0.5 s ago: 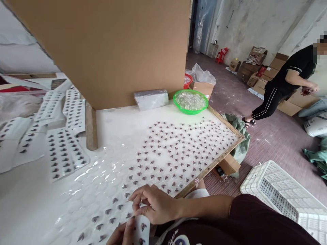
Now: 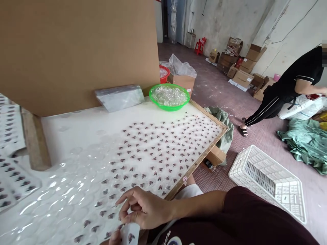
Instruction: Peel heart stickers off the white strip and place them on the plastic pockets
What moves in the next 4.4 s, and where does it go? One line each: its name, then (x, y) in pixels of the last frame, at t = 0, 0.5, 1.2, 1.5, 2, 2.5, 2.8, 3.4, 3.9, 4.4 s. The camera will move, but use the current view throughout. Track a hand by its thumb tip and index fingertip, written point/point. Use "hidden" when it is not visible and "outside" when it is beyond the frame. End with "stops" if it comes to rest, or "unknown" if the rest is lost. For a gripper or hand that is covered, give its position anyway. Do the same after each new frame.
white heart sticker strip: (130, 235) outside outside outside outside outside outside outside outside outside
right hand: (110, 230)/(116, 205) (109, 226)/(116, 197) (90, 189)/(89, 174) (92, 193)/(86, 181) (95, 192)/(80, 185) (93, 191)/(77, 187) (76, 204)/(77, 204) (87, 207)/(85, 211) (83, 208)/(85, 212) outside

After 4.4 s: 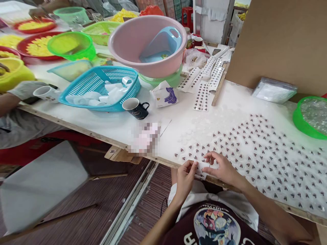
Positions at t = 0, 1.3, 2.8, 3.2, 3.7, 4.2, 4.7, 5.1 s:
white heart sticker strip: (202, 170) (206, 175) (203, 177) (205, 176) stops
small heart sticker: hidden (208, 162) (209, 138) (208, 139) hidden hidden hidden hidden
left hand: (197, 161)/(197, 170) (205, 164)/(201, 170) (200, 167)/(195, 178) (202, 166)/(195, 178) (203, 167)/(197, 178) (201, 166)/(195, 178) (200, 167)/(194, 178) (203, 166)/(197, 177)
right hand: (204, 166)/(205, 159) (209, 164)/(207, 163) (210, 137)/(212, 127) (210, 137)/(209, 129) (206, 138)/(206, 140) (204, 140)/(203, 141) (204, 139)/(205, 141) (214, 146)/(214, 147)

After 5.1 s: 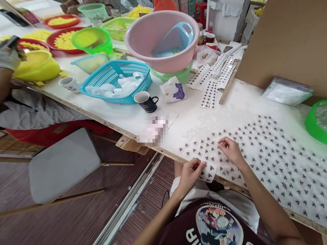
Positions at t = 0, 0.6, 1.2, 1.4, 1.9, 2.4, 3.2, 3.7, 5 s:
small heart sticker: hidden hidden hidden hidden hidden (213, 157) (231, 134) (229, 126) hidden
left hand: (206, 161)/(199, 172) (207, 162)/(200, 172) (204, 160)/(200, 170) (208, 163)/(206, 164) (209, 163)/(207, 165) (208, 157)/(205, 164) (210, 162)/(205, 169) stops
right hand: (218, 143)/(218, 145) (212, 141)/(209, 136) (210, 169)/(211, 163) (209, 168)/(210, 169) (214, 163)/(214, 163) (216, 158)/(214, 158) (231, 135)/(237, 127) (230, 125)/(233, 119) (229, 142)/(228, 133)

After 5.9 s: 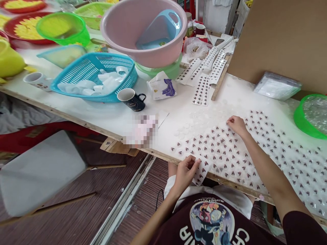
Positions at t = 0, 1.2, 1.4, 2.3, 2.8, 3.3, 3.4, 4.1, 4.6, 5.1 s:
white heart sticker strip: (201, 172) (202, 168) (205, 165) (194, 170) (194, 172) (197, 168) (195, 169) (202, 169) (205, 173) (203, 172)
small heart sticker: hidden hidden hidden hidden hidden hidden hidden hidden (240, 116) (230, 118)
left hand: (200, 160)/(196, 167) (199, 155)/(198, 150) (165, 136)/(151, 122) (125, 135)/(145, 126) (150, 136)/(141, 126) (161, 136)/(157, 127) (179, 144)/(179, 135) (205, 152)/(201, 159) (207, 156)/(203, 163) (204, 158)/(201, 164)
right hand: (229, 122)/(228, 123) (208, 159)/(209, 158) (214, 157)/(215, 157) (203, 164)/(203, 163) (202, 166)/(202, 166) (204, 159)/(203, 160) (203, 157)/(203, 161) (213, 151)/(214, 143) (240, 115)/(247, 109) (232, 118)/(232, 111)

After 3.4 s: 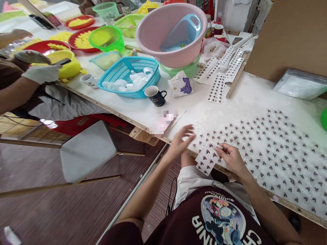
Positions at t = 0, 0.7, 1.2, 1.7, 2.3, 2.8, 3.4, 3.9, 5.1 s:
white heart sticker strip: (207, 159) (214, 158) (216, 163) (215, 163) (215, 163) (215, 164) (215, 161) (214, 163) (213, 163)
small heart sticker: hidden hidden (255, 112) (244, 116) hidden hidden hidden hidden hidden
small heart sticker: hidden hidden hidden hidden hidden hidden hidden (220, 147) (262, 110)
left hand: (194, 135)/(194, 127) (218, 144)/(213, 150) (219, 149)/(215, 155) (216, 150)/(213, 156) (216, 150)/(213, 156) (216, 150)/(212, 156) (214, 146)/(210, 153) (215, 147)/(212, 152) (214, 149)/(210, 156)
right hand: (216, 148)/(215, 153) (225, 142)/(226, 135) (255, 112)/(263, 106) (246, 115)/(247, 108) (253, 109)/(253, 110) (251, 115)/(251, 116) (233, 131)/(232, 133) (220, 147)/(222, 150) (261, 109)/(269, 104)

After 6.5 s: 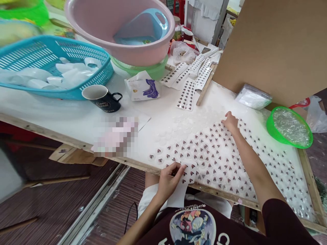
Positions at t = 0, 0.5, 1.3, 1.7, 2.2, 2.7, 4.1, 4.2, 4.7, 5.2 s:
small heart sticker: hidden hidden hidden hidden (185, 159) (233, 114) (227, 117) (227, 118) hidden hidden
left hand: (184, 166)/(180, 176) (183, 165)/(179, 175) (184, 165)/(182, 170) (184, 165)/(181, 171) (184, 164)/(183, 170) (184, 165)/(182, 173) stops
right hand: (224, 121)/(223, 119) (189, 168)/(191, 165) (191, 165)/(191, 165) (190, 160)/(190, 155) (187, 159)/(189, 149) (233, 113)/(239, 109) (227, 117)/(231, 111) (228, 117)/(232, 111) (224, 116)/(224, 117) (224, 118)/(224, 116)

